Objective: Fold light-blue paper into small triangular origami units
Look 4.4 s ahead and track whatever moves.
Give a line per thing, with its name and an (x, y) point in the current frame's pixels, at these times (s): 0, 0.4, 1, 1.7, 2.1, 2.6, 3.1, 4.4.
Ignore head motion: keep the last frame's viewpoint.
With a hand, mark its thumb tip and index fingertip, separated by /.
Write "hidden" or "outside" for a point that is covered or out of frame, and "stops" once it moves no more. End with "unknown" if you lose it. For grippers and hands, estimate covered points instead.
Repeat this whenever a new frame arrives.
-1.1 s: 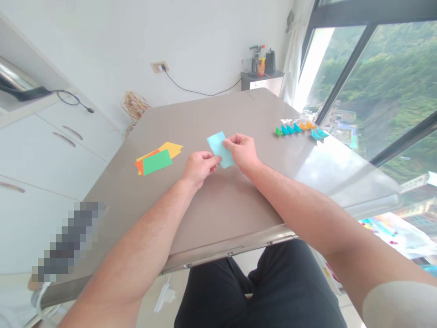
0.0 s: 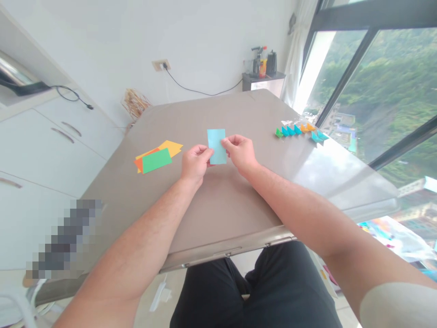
light-blue origami paper: (216, 147) (215, 158) (222, 167) (214, 162) (219, 164) (218, 162) (221, 163) (216, 167)
left hand: (214, 149)/(211, 152) (212, 154)/(211, 157) (217, 160)/(217, 164) (209, 158)/(209, 161) (217, 158)/(216, 160) (208, 158)/(208, 160) (218, 157)/(217, 160) (216, 158)/(216, 162)
right hand: (222, 141)/(224, 146) (219, 155)/(220, 151) (221, 158)/(223, 160) (221, 151)/(228, 152) (221, 155)/(223, 159) (223, 152)/(226, 156) (221, 154)/(225, 156) (218, 158)/(219, 157)

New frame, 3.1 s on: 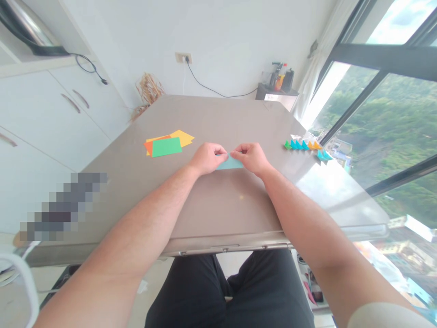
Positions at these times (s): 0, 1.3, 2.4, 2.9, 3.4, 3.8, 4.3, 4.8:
light-blue origami paper: (229, 162) (224, 164) (223, 165) (222, 167) (223, 167) (222, 165) (221, 161) (221, 169)
right hand: (231, 153)/(234, 156) (229, 157)/(229, 155) (227, 161)/(231, 157) (227, 162)/(230, 158) (227, 161)/(231, 161) (228, 160)/(231, 161) (233, 155)/(234, 157) (232, 162)/(233, 164)

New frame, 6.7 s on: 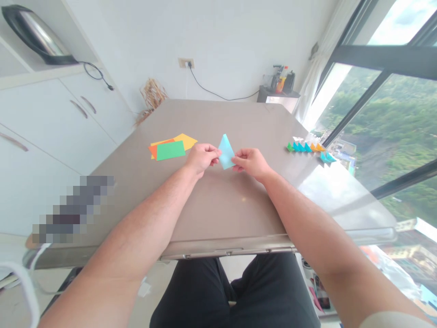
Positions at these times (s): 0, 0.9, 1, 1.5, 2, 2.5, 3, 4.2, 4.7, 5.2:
left hand: (223, 153)/(219, 154) (228, 156)/(226, 157) (229, 158)/(227, 157) (234, 157)/(231, 155) (234, 157)/(232, 156) (232, 155)/(228, 154) (232, 155)/(228, 158) (229, 153)/(226, 156) (228, 152)/(224, 155) (227, 151)/(223, 153)
right hand: (231, 160)/(234, 161) (231, 164)/(230, 162) (231, 161)/(232, 162) (231, 157)/(236, 146) (232, 156)/(235, 144) (232, 157)/(233, 147) (229, 159)/(230, 150) (229, 155)/(236, 159) (229, 151)/(234, 158) (227, 157)/(233, 162)

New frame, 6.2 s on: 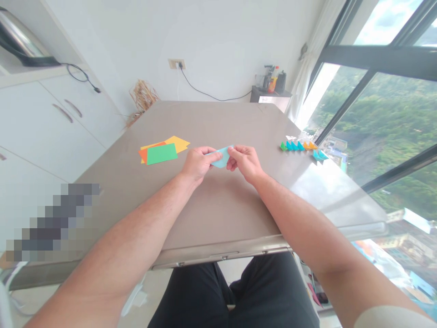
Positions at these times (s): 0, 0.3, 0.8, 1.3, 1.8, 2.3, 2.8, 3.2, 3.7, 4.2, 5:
light-blue origami paper: (221, 158) (224, 159) (224, 154) (223, 154) (224, 157) (225, 164) (225, 170) (225, 170) (224, 162) (223, 158) (225, 162)
left hand: (224, 154)/(220, 157) (227, 156)/(222, 158) (223, 158)/(219, 139) (221, 155)/(220, 145) (222, 159)/(221, 152) (224, 165)/(219, 161) (226, 167)/(220, 163) (225, 168)/(220, 163) (222, 162)/(219, 155) (217, 157)/(217, 152) (224, 161)/(222, 156)
right hand: (226, 148)/(229, 160) (225, 151)/(229, 158) (228, 157)/(225, 148) (228, 157)/(224, 149) (229, 159)/(226, 154) (227, 166)/(227, 163) (226, 165)/(228, 165) (226, 166)/(227, 165) (231, 159)/(229, 157) (234, 157)/(231, 153) (231, 159)/(226, 158)

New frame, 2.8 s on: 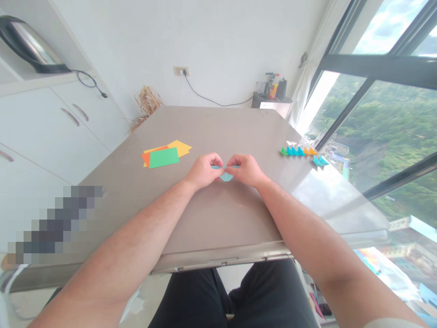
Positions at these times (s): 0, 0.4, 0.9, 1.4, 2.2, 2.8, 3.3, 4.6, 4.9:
light-blue origami paper: (226, 174) (226, 174) (226, 167) (224, 163) (227, 167) (225, 163) (227, 165) (219, 159) (221, 160)
left hand: (227, 171)/(222, 167) (226, 172)/(221, 167) (223, 167)/(221, 160) (219, 161)/(218, 157) (225, 166)/(223, 160) (221, 161)/(217, 158) (224, 160)/(223, 162) (228, 163)/(223, 160) (230, 162)/(223, 159)
right hand: (228, 170)/(229, 170) (227, 170)/(228, 169) (233, 163)/(230, 162) (235, 161)/(233, 158) (233, 163)/(227, 163) (232, 163)/(231, 161) (230, 157)/(235, 160) (226, 162)/(229, 161) (225, 161)/(229, 161)

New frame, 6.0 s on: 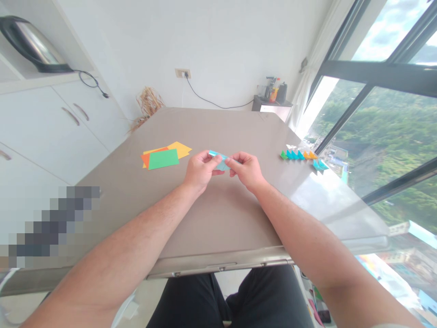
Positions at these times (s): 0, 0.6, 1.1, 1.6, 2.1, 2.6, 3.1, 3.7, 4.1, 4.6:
left hand: (224, 154)/(220, 159) (219, 152)/(218, 158) (222, 156)/(218, 151) (218, 155)/(216, 149) (226, 165)/(223, 152) (225, 162)/(219, 151) (217, 154)/(213, 146) (220, 156)/(216, 160) (215, 151)/(211, 156) (226, 162)/(220, 165)

